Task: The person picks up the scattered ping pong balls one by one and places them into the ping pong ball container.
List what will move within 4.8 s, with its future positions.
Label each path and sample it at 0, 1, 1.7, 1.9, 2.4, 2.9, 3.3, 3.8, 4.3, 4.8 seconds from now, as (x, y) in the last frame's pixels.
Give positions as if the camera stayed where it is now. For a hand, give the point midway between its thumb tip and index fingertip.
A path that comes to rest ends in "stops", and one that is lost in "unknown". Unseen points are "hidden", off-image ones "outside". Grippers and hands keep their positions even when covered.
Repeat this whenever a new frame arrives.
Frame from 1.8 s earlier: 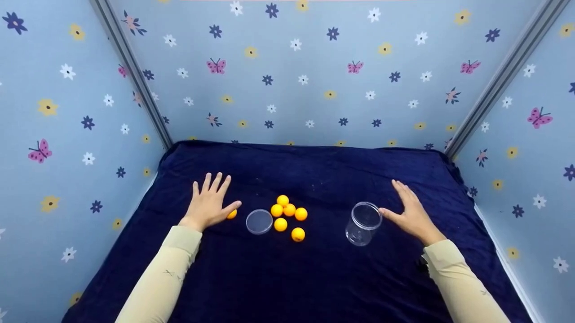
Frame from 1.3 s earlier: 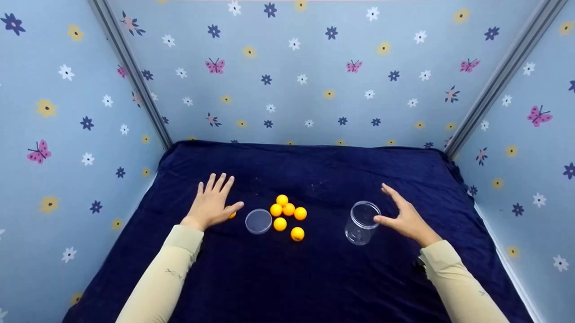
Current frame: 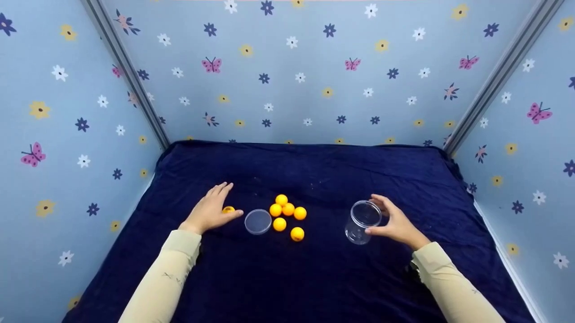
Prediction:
clear plastic container: (363, 223) (362, 222) (352, 224) (347, 226) (339, 230) (329, 236) (326, 239) stops
left hand: (231, 193) (225, 201) (224, 204) unknown
right hand: (362, 209) (357, 212) (347, 215) (343, 217) (333, 221) (323, 227) (320, 230) stops

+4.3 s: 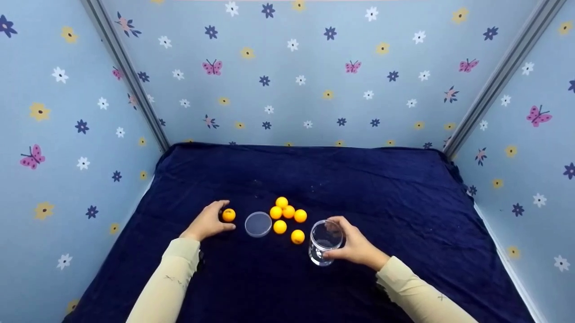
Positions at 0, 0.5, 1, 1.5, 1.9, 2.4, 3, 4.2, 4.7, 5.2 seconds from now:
orange ping pong ball: (228, 215) (229, 216) (231, 215) (235, 210) (239, 207) (245, 206) (253, 206) (272, 211) (279, 211) (286, 213)
left hand: (225, 209) (227, 211) (227, 210) (232, 205) (236, 203) (243, 201) (250, 201) (268, 207) (276, 208) (282, 212)

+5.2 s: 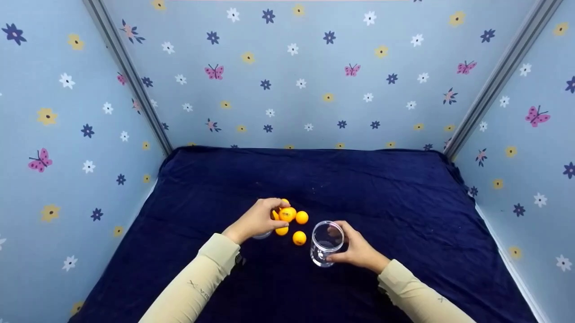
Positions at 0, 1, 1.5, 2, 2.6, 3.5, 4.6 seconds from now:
orange ping pong ball: (287, 214) (303, 222) (310, 226) (317, 229) (322, 232) (324, 233) (327, 256)
left hand: (283, 213) (299, 219) (307, 225) (314, 226) (318, 229) (320, 229) (314, 223)

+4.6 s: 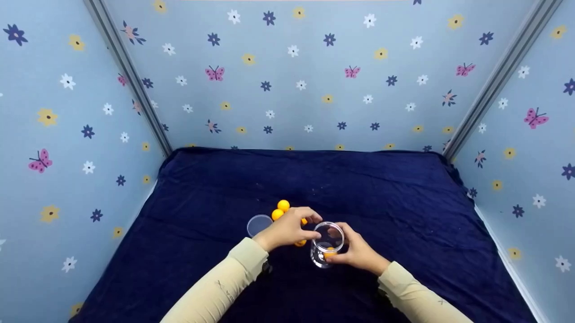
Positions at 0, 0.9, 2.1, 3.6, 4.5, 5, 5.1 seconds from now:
orange ping pong ball: (300, 242) (300, 242) (300, 242) (303, 238) (304, 229) (304, 222) (304, 221)
left hand: (314, 224) (298, 217) (296, 232) (298, 234) (299, 225) (299, 219) (299, 218)

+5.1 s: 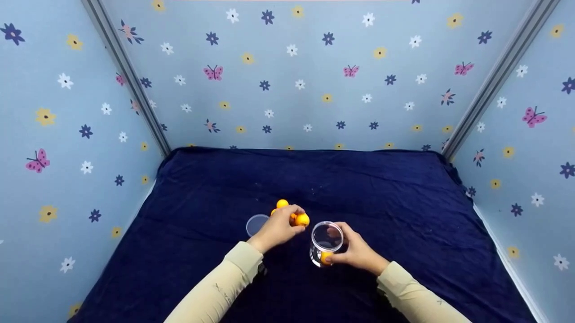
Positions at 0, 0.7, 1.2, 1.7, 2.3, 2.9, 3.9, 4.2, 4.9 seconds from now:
orange ping pong ball: (303, 221) (308, 214) (313, 217) (318, 220) (320, 228) (322, 232) (322, 241) (318, 247) (318, 247)
left hand: (298, 217) (303, 212) (309, 213) (313, 216) (315, 226) (317, 229) (318, 228) (316, 227) (306, 222)

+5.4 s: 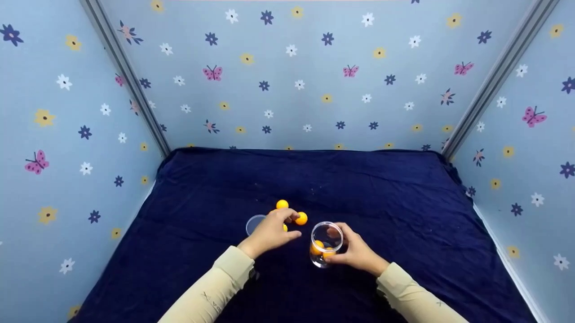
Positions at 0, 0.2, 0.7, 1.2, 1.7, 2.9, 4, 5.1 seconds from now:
orange ping pong ball: (284, 228) (284, 228) (284, 228) (284, 228) (281, 229) (286, 221) (298, 216) (312, 220)
left hand: (294, 222) (289, 222) (281, 223) (279, 224) (278, 225) (283, 217) (295, 210) (308, 216)

